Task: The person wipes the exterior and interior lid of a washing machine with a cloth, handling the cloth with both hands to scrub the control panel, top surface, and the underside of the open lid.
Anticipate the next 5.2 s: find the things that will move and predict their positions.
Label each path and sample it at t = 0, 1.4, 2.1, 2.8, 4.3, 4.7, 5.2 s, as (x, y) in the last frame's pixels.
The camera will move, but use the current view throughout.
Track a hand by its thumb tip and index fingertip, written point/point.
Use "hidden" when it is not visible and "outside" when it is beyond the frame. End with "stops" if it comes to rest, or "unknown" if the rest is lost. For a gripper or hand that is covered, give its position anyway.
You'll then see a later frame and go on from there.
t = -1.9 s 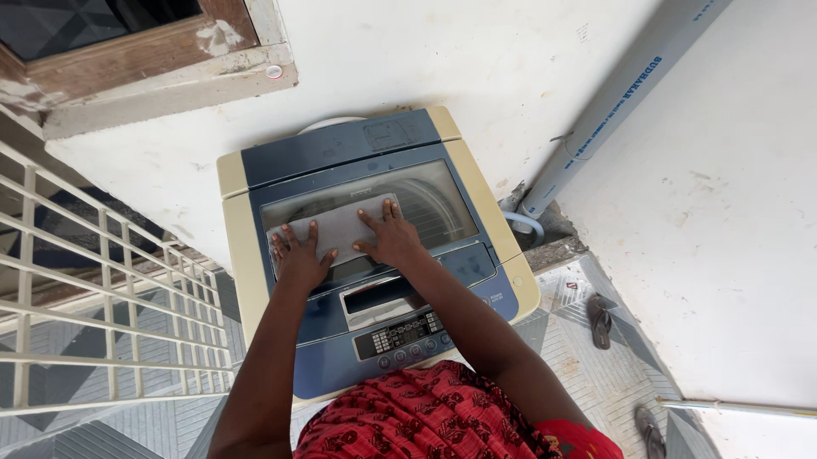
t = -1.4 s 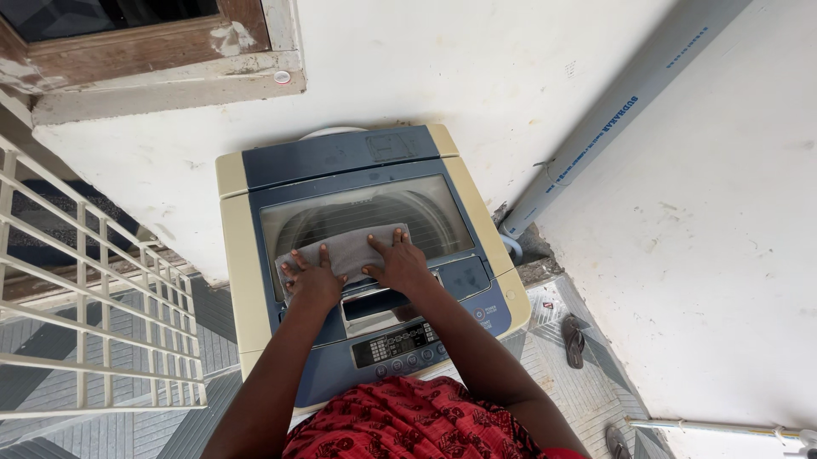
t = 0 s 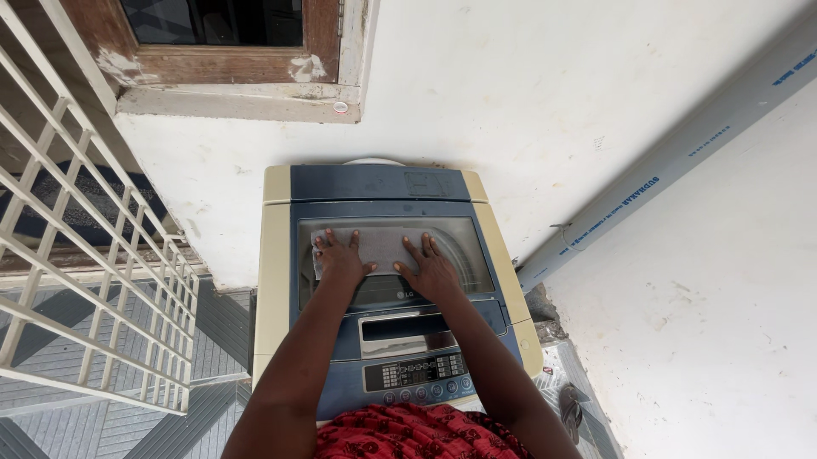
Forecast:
grey cloth: (378, 250) (431, 243) (430, 253) (397, 294) (380, 280) (376, 293) (374, 268)
left hand: (377, 268)/(355, 231) (444, 268)/(416, 223) (433, 276)/(417, 234) (407, 307)/(369, 269) (381, 293)/(351, 256) (378, 316)/(346, 269) (377, 293)/(344, 243)
right hand: (394, 265)/(406, 238) (451, 240)/(466, 221) (453, 263)/(467, 243) (422, 310)/(434, 278) (406, 293)/(424, 265) (399, 313)/(421, 280) (396, 285)/(417, 254)

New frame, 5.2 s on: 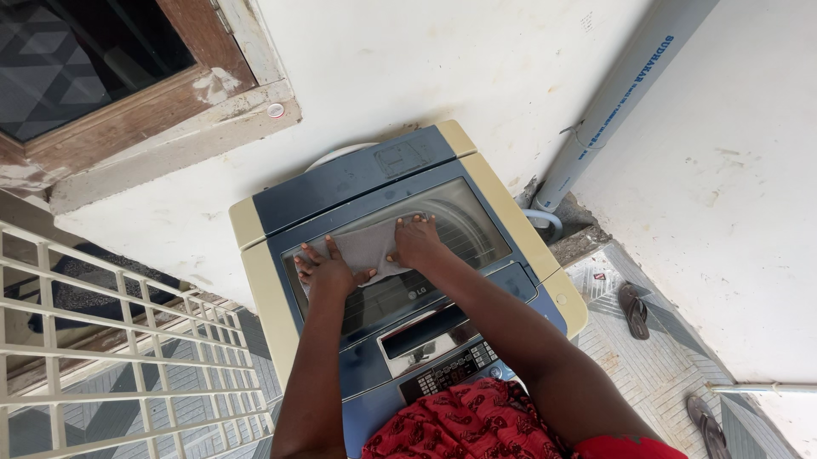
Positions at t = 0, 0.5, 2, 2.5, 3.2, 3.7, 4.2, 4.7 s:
grey cloth: (363, 251) (363, 247) (362, 241) (370, 250) (376, 248) (368, 227) (368, 228) (390, 249)
left hand: (375, 274)/(325, 237) (375, 269)/(328, 236) (383, 261)/(325, 232) (384, 277)/(332, 239) (391, 280)/(337, 234) (386, 256)/(329, 218) (380, 259)/(329, 220) (399, 275)/(351, 240)
right hand: (390, 261)/(401, 220) (392, 249)/(399, 215) (382, 244)/(399, 201) (391, 255)/(402, 218) (393, 263)/(411, 218) (383, 235)/(400, 204) (387, 235)/(396, 199) (409, 260)/(421, 220)

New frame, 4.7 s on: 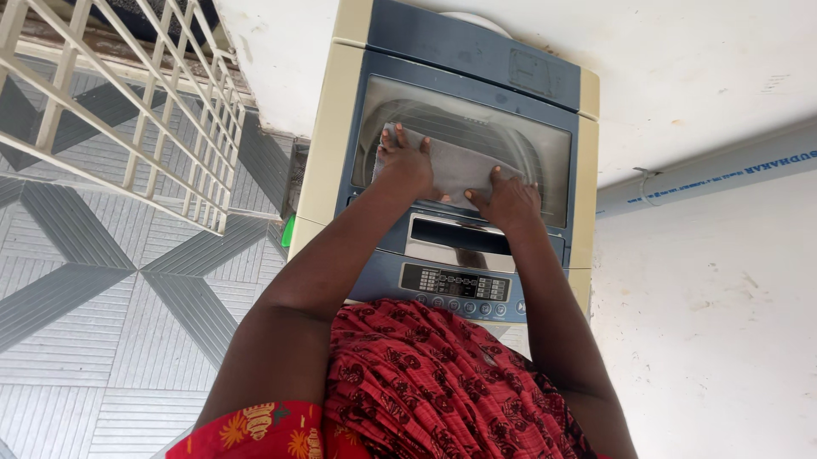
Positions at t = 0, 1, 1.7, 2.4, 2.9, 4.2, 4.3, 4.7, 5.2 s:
grey cloth: (453, 172) (455, 123) (460, 165) (456, 176) (462, 148) (480, 226) (479, 224) (445, 208) (370, 192)
left hand: (444, 201)/(424, 136) (451, 158)/(426, 90) (450, 191)/(437, 127) (444, 211)/(432, 134) (453, 187)/(440, 111) (476, 252)/(487, 217) (473, 250)/(482, 215) (440, 234)/(443, 195) (364, 224)/(360, 181)
right hand: (465, 195)/(499, 169) (467, 144)/(507, 116) (474, 189)/(505, 163) (467, 202)/(502, 172) (473, 174)/(509, 146) (488, 244)/(495, 215) (490, 239)/(494, 210) (453, 222)/(459, 191) (370, 217)/(370, 183)

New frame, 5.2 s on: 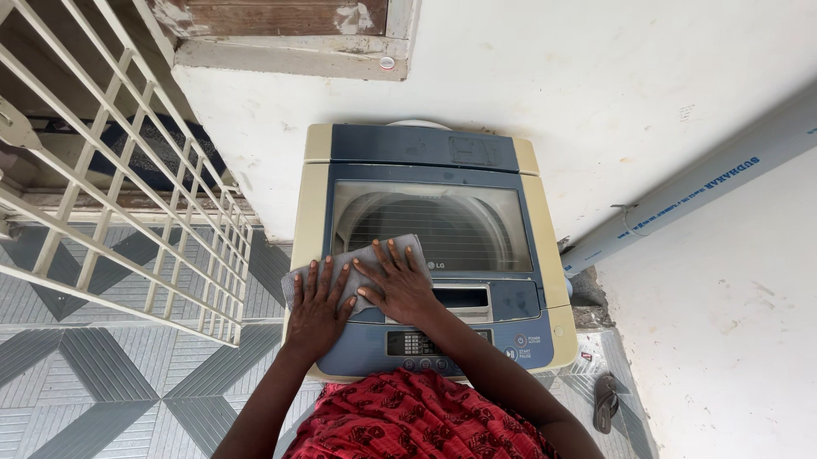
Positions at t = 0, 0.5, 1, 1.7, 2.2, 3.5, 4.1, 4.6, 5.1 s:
grey cloth: (356, 272) (451, 281) (499, 311) (422, 367) (496, 368) (412, 365) (533, 354) (525, 373) (535, 378)
left hand: (355, 300)/(346, 264) (453, 307)/(452, 273) (492, 347)/(505, 312) (381, 393)/(376, 368) (507, 409)/(505, 355) (387, 395)/(375, 357) (523, 395)/(519, 350) (495, 373)/(490, 359) (495, 374)/(495, 355)
right hand: (359, 293)/(356, 264) (462, 294)/(463, 267) (505, 340)/(516, 308) (412, 408)/(414, 367) (504, 394)/(511, 357) (415, 408)/(411, 369) (540, 377)/(546, 341) (556, 407)/(550, 385) (569, 352)/(572, 335)

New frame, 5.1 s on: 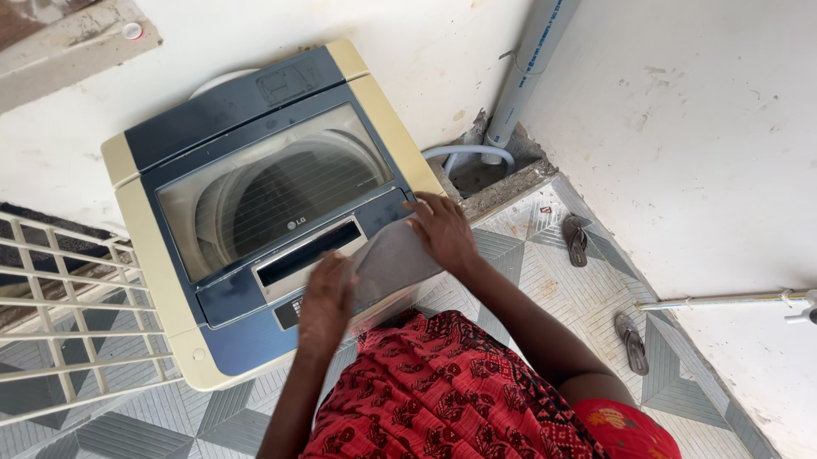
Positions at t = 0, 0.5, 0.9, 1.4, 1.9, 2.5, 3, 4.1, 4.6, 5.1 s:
grey cloth: (389, 261) (369, 262) (363, 258) (348, 270) (284, 299) (305, 289) (377, 241) (235, 317) (210, 307) (318, 282)
left hand: (353, 277)/(349, 260) (403, 303)/(395, 270) (384, 296)/(365, 260) (363, 306)/(337, 271) (302, 332)/(269, 304) (342, 329)/(296, 294) (403, 288)/(368, 244) (269, 336)/(233, 314) (243, 319)/(200, 303) (330, 324)/(310, 286)
right hand: (406, 221)/(405, 203) (388, 258)/(378, 232) (384, 265)/(375, 238) (363, 282)/(352, 251) (298, 311)/(277, 280) (327, 300)/(309, 272) (391, 249)/(385, 215) (261, 331)/(236, 297) (241, 319)/(216, 290) (342, 286)/(327, 265)

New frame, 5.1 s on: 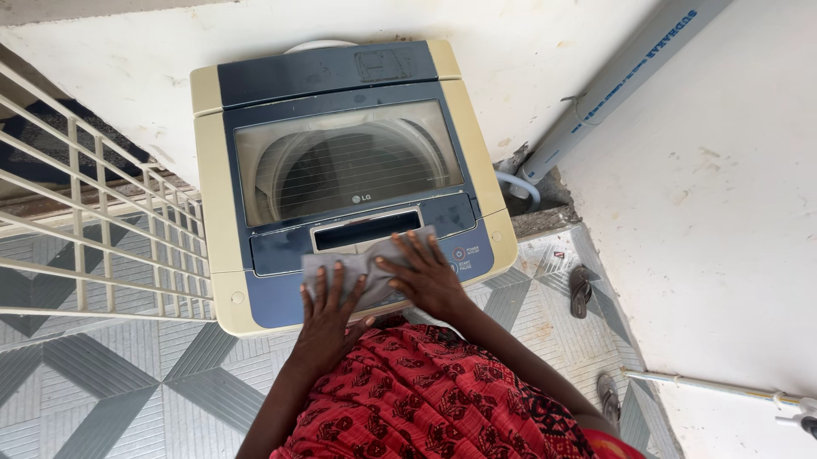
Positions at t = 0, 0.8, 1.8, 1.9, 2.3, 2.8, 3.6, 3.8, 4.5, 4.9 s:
grey cloth: (369, 273) (558, 229) outside outside outside outside outside outside outside outside
washing machine lid: (347, 162) (345, 163) (281, 36) (288, 38) (280, 30) (282, 36) (284, 35) (283, 36) (280, 42) (280, 45)
left hand: (372, 318)/(360, 275) (384, 250)/(346, 230) (267, 11)/outside (265, 10)/outside (269, 10)/outside (270, 15)/outside (273, 16)/outside (273, 21)/outside (273, 25)/outside (269, 25)/outside
right hand: (391, 283)/(380, 258) (593, 225)/(575, 206) outside (230, 4)/outside outside outside outside outside outside outside

